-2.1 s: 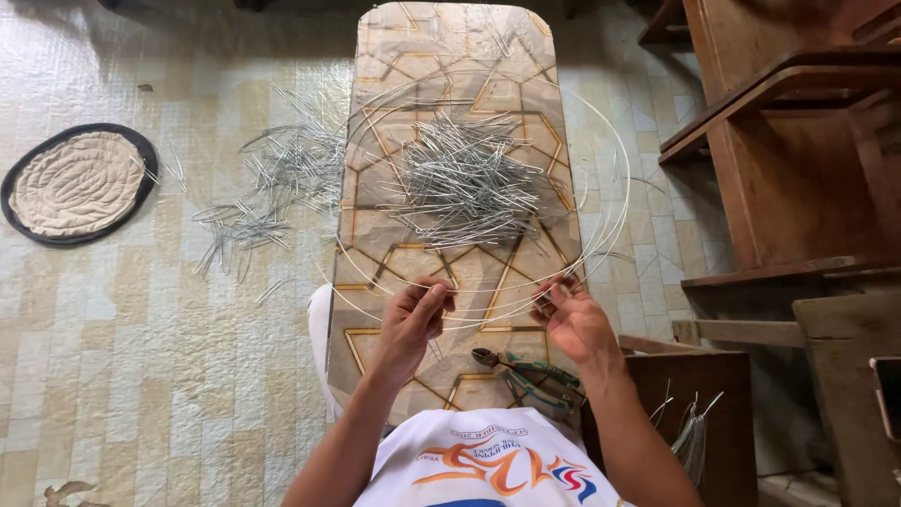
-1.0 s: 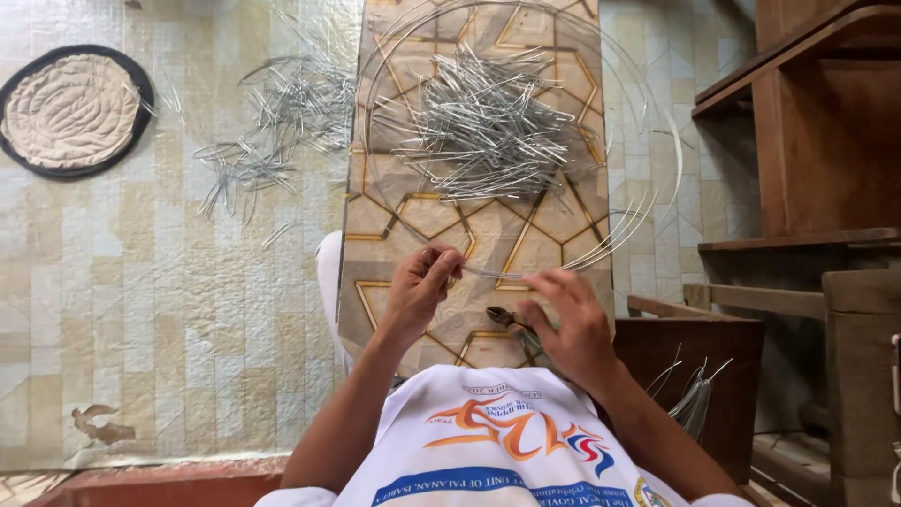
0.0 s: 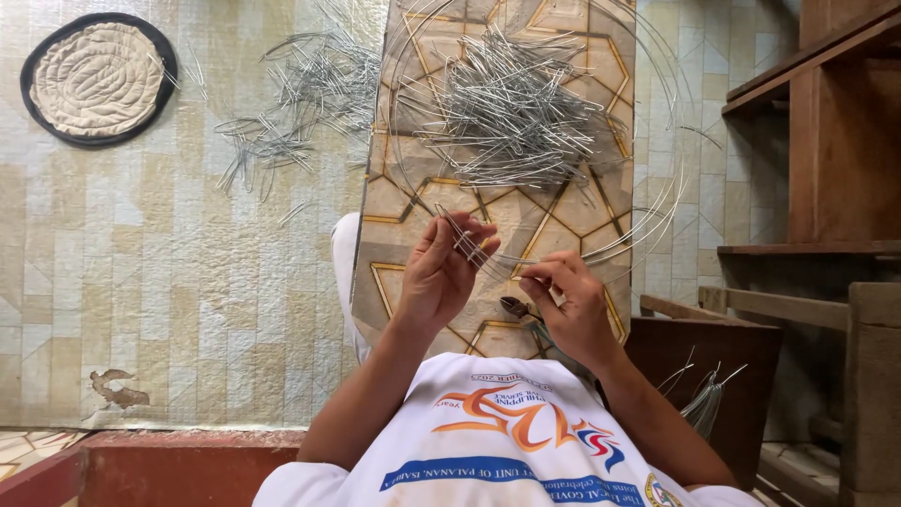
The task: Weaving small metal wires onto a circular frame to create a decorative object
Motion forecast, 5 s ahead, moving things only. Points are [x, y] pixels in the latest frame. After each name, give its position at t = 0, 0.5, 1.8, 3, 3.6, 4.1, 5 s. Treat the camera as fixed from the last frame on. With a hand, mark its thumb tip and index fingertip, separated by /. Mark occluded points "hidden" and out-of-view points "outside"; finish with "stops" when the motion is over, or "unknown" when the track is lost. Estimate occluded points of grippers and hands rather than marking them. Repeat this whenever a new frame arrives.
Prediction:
left hand: [441, 227]/[463, 215] [441, 231]/[468, 229] [430, 224]/[443, 242] [419, 218]/[454, 255] [418, 217]/[455, 250] [422, 229]/[461, 260] [498, 242]/[513, 271]
right hand: [522, 278]/[525, 274] [517, 285]/[526, 279] [510, 295]/[509, 272] [507, 273]/[508, 269] [514, 268]/[509, 267] [516, 271]/[510, 268] [508, 276]/[513, 290]

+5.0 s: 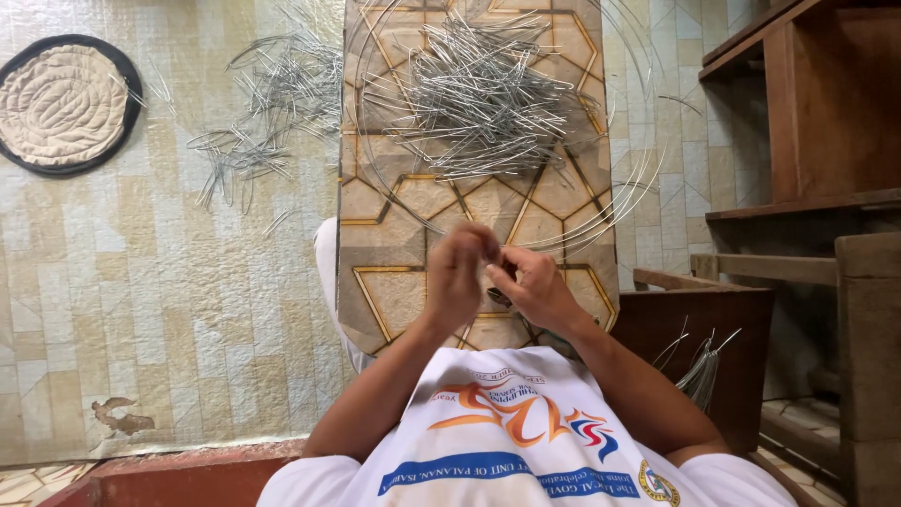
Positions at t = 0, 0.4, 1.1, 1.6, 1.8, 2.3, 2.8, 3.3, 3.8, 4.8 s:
left hand: [471, 235]/[491, 262] [452, 279]/[450, 267] [487, 272]/[495, 266] [495, 282]/[500, 282] [489, 284]/[495, 280] [492, 288]/[491, 290] [485, 288]/[488, 289] [483, 287]/[490, 289] [479, 287]/[485, 289] [484, 261]/[488, 262]
right hand: [489, 267]/[496, 280] [495, 263]/[491, 257] [495, 270]/[489, 267] [479, 263]/[504, 295] [488, 289]/[515, 295] [494, 296]/[507, 300] [494, 297]/[499, 303] [491, 295]/[495, 301] [488, 291]/[495, 300] [517, 302]/[504, 294]

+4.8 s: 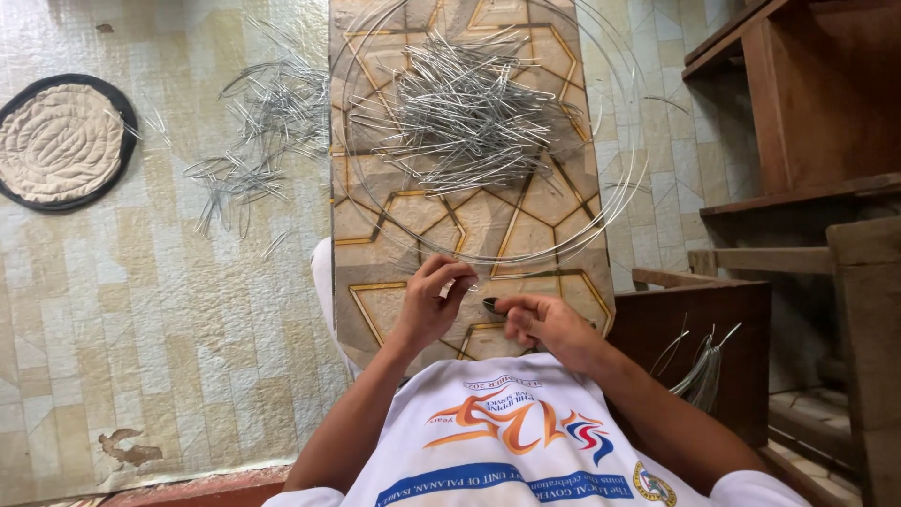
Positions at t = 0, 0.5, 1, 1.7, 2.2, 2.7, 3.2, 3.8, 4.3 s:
left hand: [474, 275]/[478, 276] [488, 291]/[493, 269] [487, 293]/[475, 293] [480, 295]/[472, 301] [486, 296]/[472, 298] [506, 284]/[506, 283] [502, 286]/[514, 280] [485, 278]/[493, 277] [489, 279]/[495, 273]
right hand: [509, 313]/[496, 306] [524, 272]/[516, 273] [511, 279]/[507, 280] [556, 255]/[556, 263] [556, 263]/[557, 272] [562, 254]/[556, 260] [562, 252]/[555, 256] [534, 427]/[511, 399] [400, 319]/[406, 294]

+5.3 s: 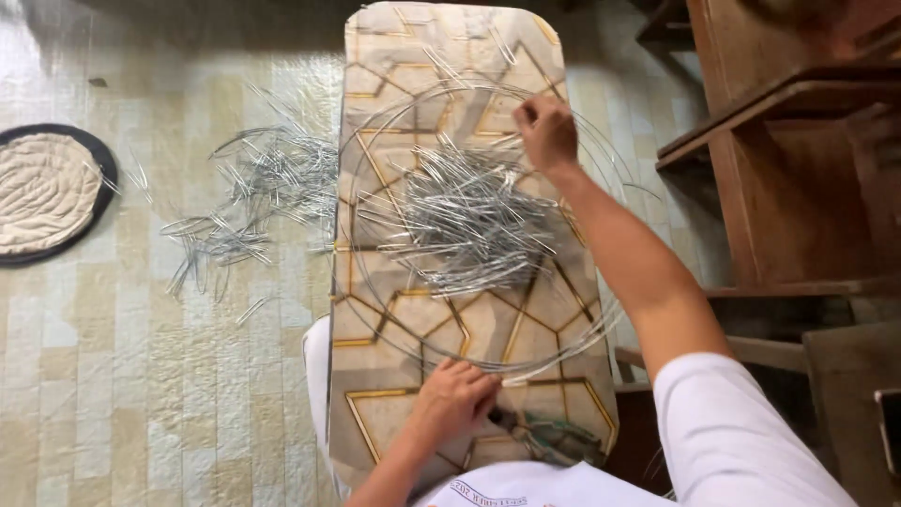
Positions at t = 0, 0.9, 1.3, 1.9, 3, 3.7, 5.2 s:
bundle of long silver wire loops: [481, 228] [490, 235] [486, 233] [489, 239] [484, 231] [484, 258] [486, 260]
small bunch of short wire pieces: [443, 66] [443, 66] [443, 66] [439, 66] [456, 78] [499, 114] hidden
left hand: [494, 390]/[497, 386] [502, 375]/[494, 378] [502, 374]/[488, 381] [490, 376]/[492, 382] [499, 372]/[485, 378] [496, 384]/[488, 394] [500, 404]/[490, 413]
right hand: [517, 110]/[520, 114] [553, 53]/[553, 46] [466, 102]/[469, 87] [446, 78]/[455, 58] [455, 79]/[471, 90] [531, 127]/[522, 128] [518, 463]/[515, 452]

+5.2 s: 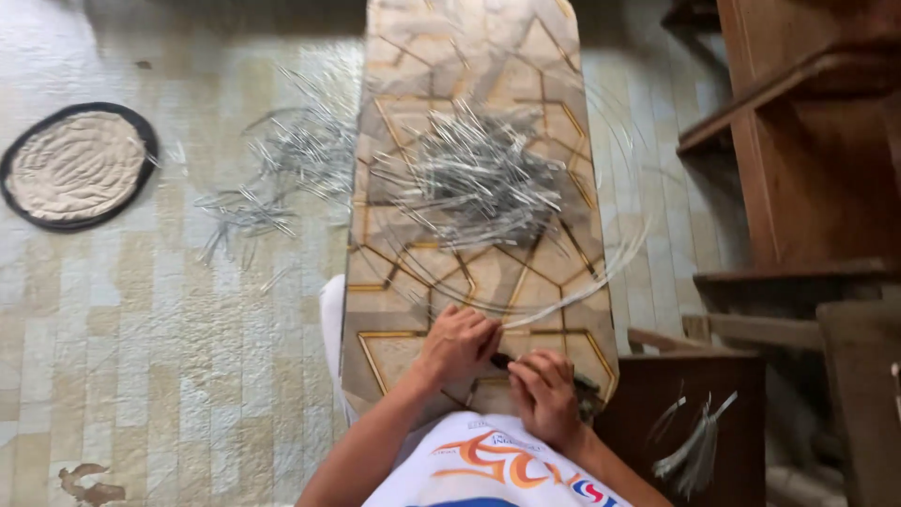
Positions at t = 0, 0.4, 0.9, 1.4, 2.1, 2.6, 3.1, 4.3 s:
bundle of long silver wire loops: [496, 190] [510, 184] [511, 188] [506, 188] [514, 189] [523, 183] [521, 170] [520, 188]
left hand: [500, 327]/[490, 336] [501, 326]/[500, 326] [471, 329]/[463, 329] [467, 339]/[467, 338] [457, 335]/[442, 337] [477, 345]/[490, 338] [488, 330]/[496, 325] [487, 325]/[497, 323]
right hand: [513, 378]/[512, 367] [516, 326]/[518, 316] [521, 331]/[520, 323] [505, 338]/[505, 332] [509, 334]/[507, 330] [506, 332]/[508, 330] [527, 384]/[544, 360] [537, 375]/[531, 382]

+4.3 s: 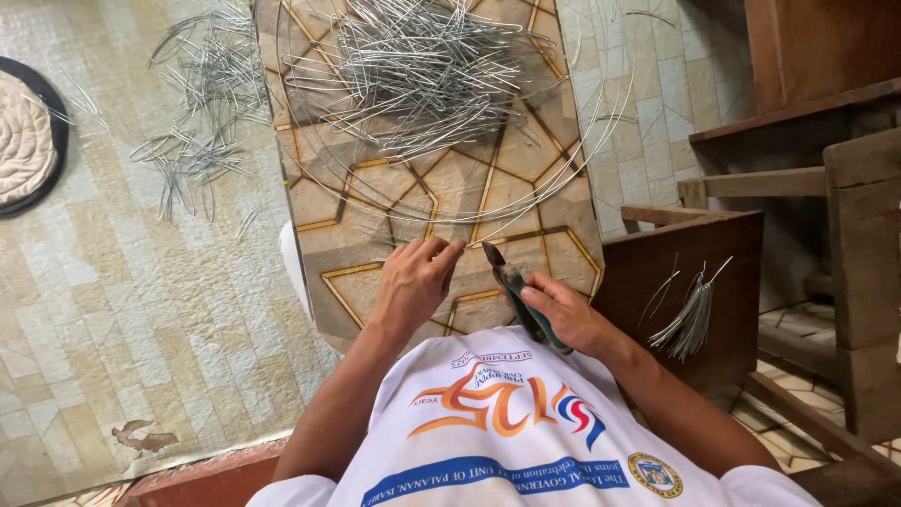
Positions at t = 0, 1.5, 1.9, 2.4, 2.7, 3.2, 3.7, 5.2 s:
bundle of long silver wire loops: [450, 85] [441, 73] [450, 68] [443, 67] [443, 67] [455, 65] [447, 72] [444, 70]
left hand: [452, 252]/[462, 248] [487, 273]/[516, 246] [493, 275]/[510, 259] [466, 264]/[483, 253] [457, 285]/[473, 282] [457, 251]/[460, 253] [436, 280]/[440, 253] [387, 245]/[411, 239]
right hand: [517, 290]/[513, 297] [485, 318]/[505, 301] [485, 311]/[504, 306] [511, 301]/[518, 272] [527, 269]/[529, 235] [533, 234]/[534, 225] [530, 233]/[529, 225] [666, 20]/[608, 53]

